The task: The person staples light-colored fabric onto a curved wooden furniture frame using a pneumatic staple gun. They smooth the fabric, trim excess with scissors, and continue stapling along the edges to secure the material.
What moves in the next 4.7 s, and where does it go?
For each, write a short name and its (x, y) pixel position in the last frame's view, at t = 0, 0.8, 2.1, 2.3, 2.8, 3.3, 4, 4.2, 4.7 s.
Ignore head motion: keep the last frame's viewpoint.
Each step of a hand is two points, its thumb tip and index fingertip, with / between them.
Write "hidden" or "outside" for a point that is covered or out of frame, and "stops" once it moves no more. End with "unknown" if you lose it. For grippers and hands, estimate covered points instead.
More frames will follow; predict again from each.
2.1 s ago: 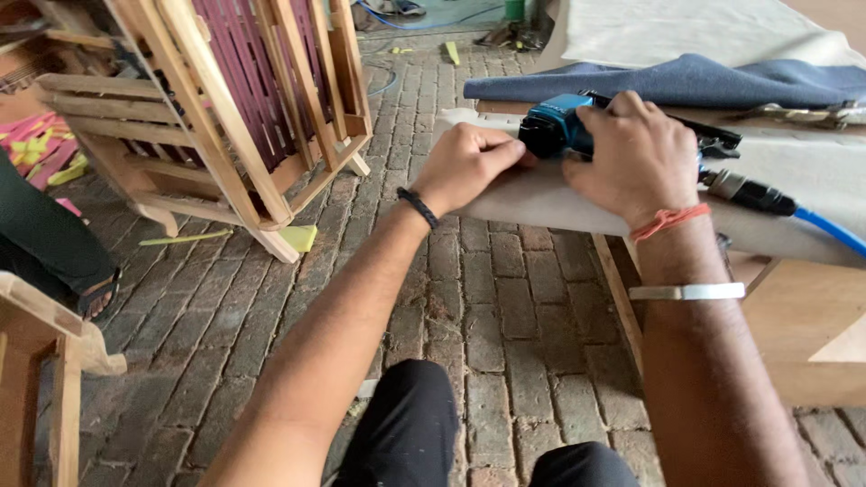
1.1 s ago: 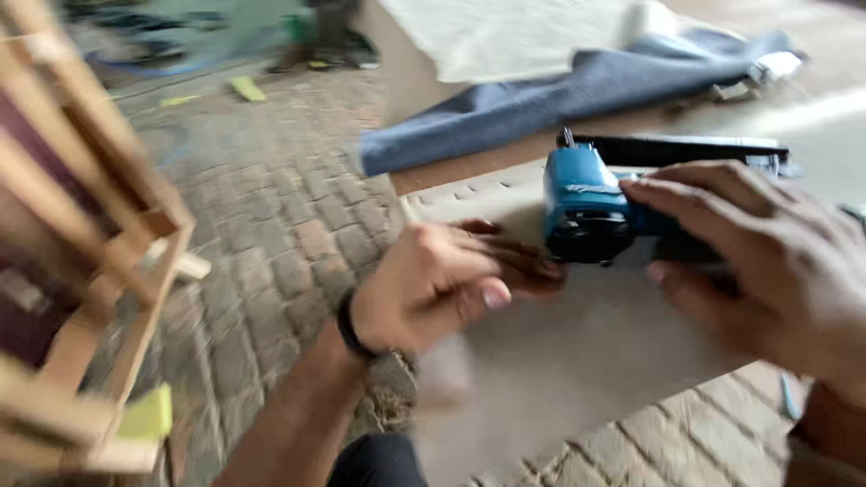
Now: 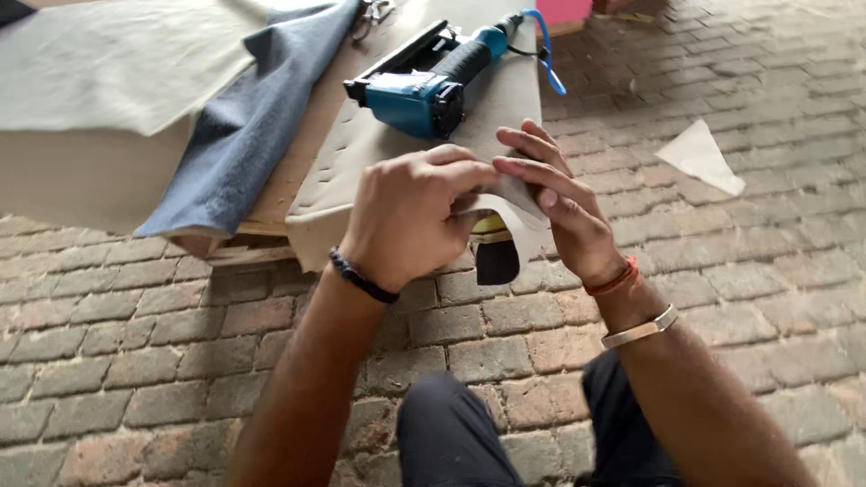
large metal scissors: (374, 16) outside (712, 321) (698, 335) (626, 244) (582, 235) (478, 124) (295, 45) (258, 103)
light beige upholstery fabric: (440, 162) (417, 132) (397, 180) (397, 180) (397, 177) (390, 169) (360, 164) (356, 162) (366, 160)
left hand: (474, 205)/(493, 182) (394, 222)/(399, 194) (379, 307)/(375, 293) (448, 291)/(479, 301) (482, 286)/(490, 292) (474, 282)/(480, 292) (365, 319)/(377, 306) (407, 217)/(370, 170) (382, 243)/(373, 179)
right hand: (548, 198)/(496, 167) (292, 29)/(306, 15) (779, 406)/(771, 332) (762, 438)/(767, 368) (663, 327)/(716, 287) (630, 324)/(692, 262) (530, 187)/(563, 175) (349, 88)/(339, 104) (230, 84)/(195, 75)

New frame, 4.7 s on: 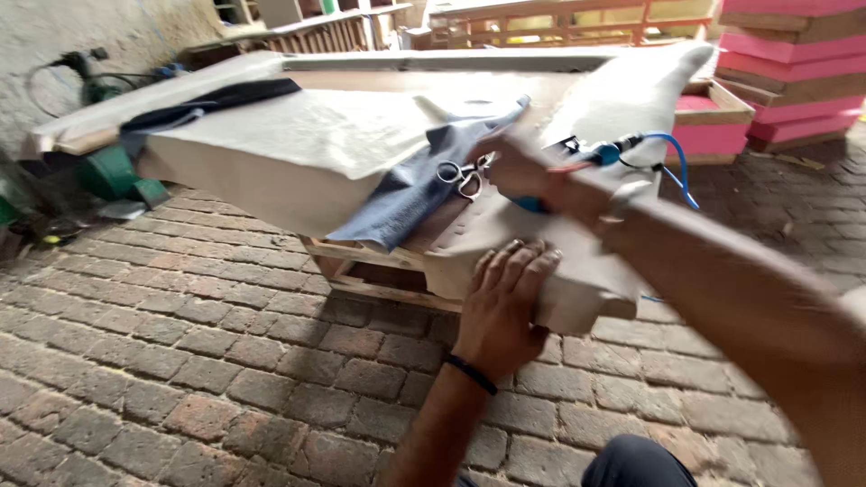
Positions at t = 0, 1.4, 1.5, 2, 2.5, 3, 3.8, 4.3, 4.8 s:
blue pneumatic staple gun with air hose: (568, 165) (669, 460) (635, 464) (613, 432) (702, 460) (547, 191) (555, 215) stops
light beige upholstery fabric: (555, 237) (570, 247) (572, 251) (575, 246) (574, 245) (555, 260) (548, 268) (549, 272) (534, 265)
left hand: (541, 304)/(553, 252) (582, 336)/(589, 337) (589, 339)/(591, 340) (578, 335)/(579, 334) (601, 339)/(605, 288) (538, 312)/(575, 303) (547, 350)/(561, 349) (600, 316)/(621, 276) (583, 366)/(607, 301)
right hand: (461, 170)/(443, 161) (617, 479)/(628, 465) outside/(626, 449) (584, 463)/(626, 412) (631, 464)/(634, 462) (556, 201)/(542, 172) (570, 343)/(553, 340) (564, 374)/(564, 366) (574, 349)/(568, 340)

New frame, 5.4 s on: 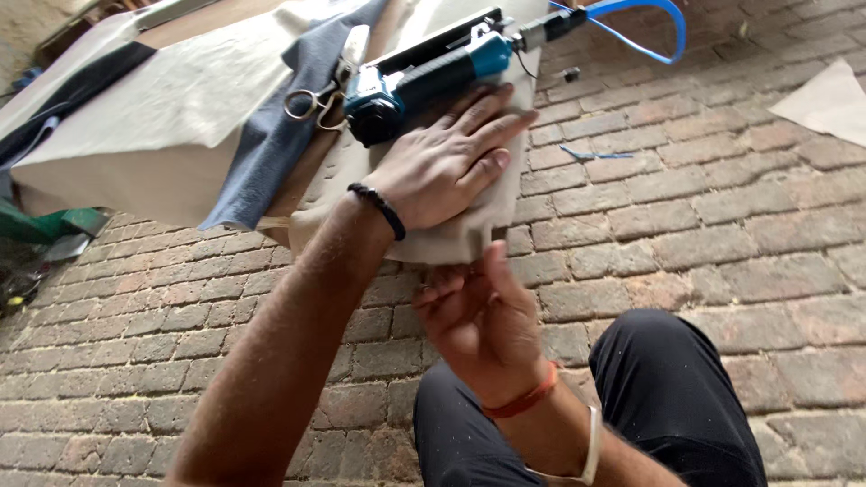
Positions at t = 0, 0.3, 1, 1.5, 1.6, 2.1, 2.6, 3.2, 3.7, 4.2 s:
blue pneumatic staple gun with air hose: (419, 78) (419, 78) (419, 78) (419, 78) (419, 78) (409, 69) (677, 195) (499, 302) (526, 280) (426, 244)
light beige upholstery fabric: (419, 162) (424, 154) (424, 153) (423, 152) (423, 152) (422, 113) (429, 92) (431, 107) stops
left hand: (502, 154)/(530, 113) (503, 177)/(537, 136) (512, 247)/(540, 172) (516, 239)/(521, 150) (512, 233)/(518, 149) (510, 205)/(507, 137) (494, 175)/(501, 138) (481, 169)/(489, 136) (435, 176)/(448, 150) (391, 172)/(400, 126)
right hand: (500, 243)/(478, 248) (493, 236)/(463, 228) (488, 248)/(496, 222) (506, 218)/(501, 213) (516, 214)/(508, 202) (437, 97)/(390, 41) (646, 223)/(655, 190) (524, 296)/(497, 286) (540, 272)/(515, 285) (383, 242)/(394, 220)

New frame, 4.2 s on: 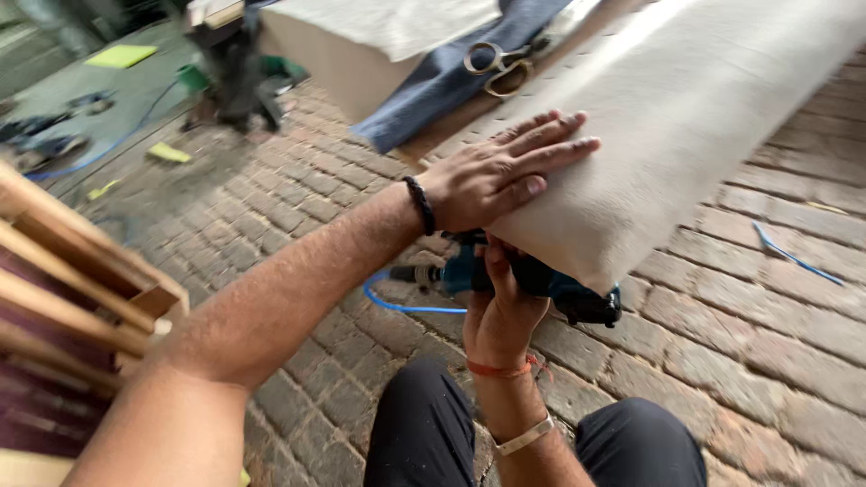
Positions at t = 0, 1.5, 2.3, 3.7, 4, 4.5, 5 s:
blue pneumatic staple gun with air hose: (534, 277) (497, 381) (492, 348) (441, 296) (467, 318) (499, 342) outside
left hand: (546, 188)/(586, 143) (557, 277)/(601, 242) (496, 250)/(549, 196) (458, 190)/(539, 175) (458, 185)/(544, 172) (463, 180)/(540, 176) (541, 270)/(608, 218)
right hand: (495, 250)/(519, 234) (514, 417)/(516, 377) (526, 376)/(501, 369) (472, 305)/(457, 327) (489, 335)/(469, 352) (534, 363)/(524, 342) (543, 432)/(605, 424)

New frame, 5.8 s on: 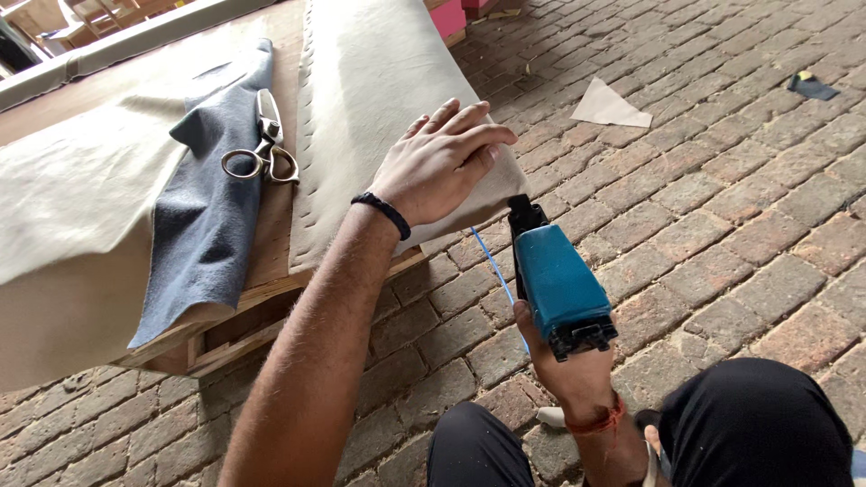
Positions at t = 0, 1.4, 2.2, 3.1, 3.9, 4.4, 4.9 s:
blue pneumatic staple gun with air hose: (558, 281) (540, 201) (554, 77) outside outside outside outside
left hand: (496, 153)/(508, 136) (465, 162)/(426, 101) (476, 185)/(404, 133) (411, 72)/(346, 55) outside outside/(324, 1) (333, 8)/(306, 17)
right hand: (515, 310)/(534, 300) (529, 229)/(507, 199) (523, 112)/(529, 107) outside outside outside outside

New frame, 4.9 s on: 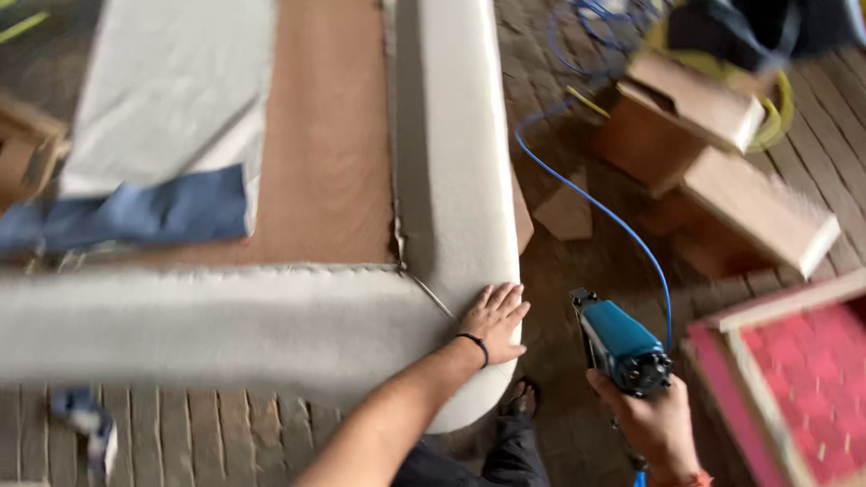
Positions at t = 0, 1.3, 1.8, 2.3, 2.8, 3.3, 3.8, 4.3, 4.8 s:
blue pneumatic staple gun with air hose: (620, 349) (261, 267) (251, 277) (288, 290) (464, 309) (681, 346) (693, 265) (723, 123) outside
large metal scissors: (61, 262) (61, 262) (63, 251) (117, 283) (303, 308) (441, 313) (448, 242) (472, 137) (472, 122)
left hand: (523, 346)/(525, 300) (191, 293)/(158, 273) (111, 252)/(109, 241) (164, 287)/(163, 276) (323, 321)/(311, 319) (452, 318)/(438, 333) (456, 253)/(447, 265) (482, 148)/(467, 160) (471, 119)/(466, 134)
right hand: (596, 376)/(608, 374) (268, 299)/(273, 265) (253, 302)/(256, 257) (284, 317)/(294, 278) (455, 339)/(472, 309) (671, 373)/(669, 360) (691, 297)/(690, 281) (723, 147)/(722, 147) (675, 1)/(672, 7)

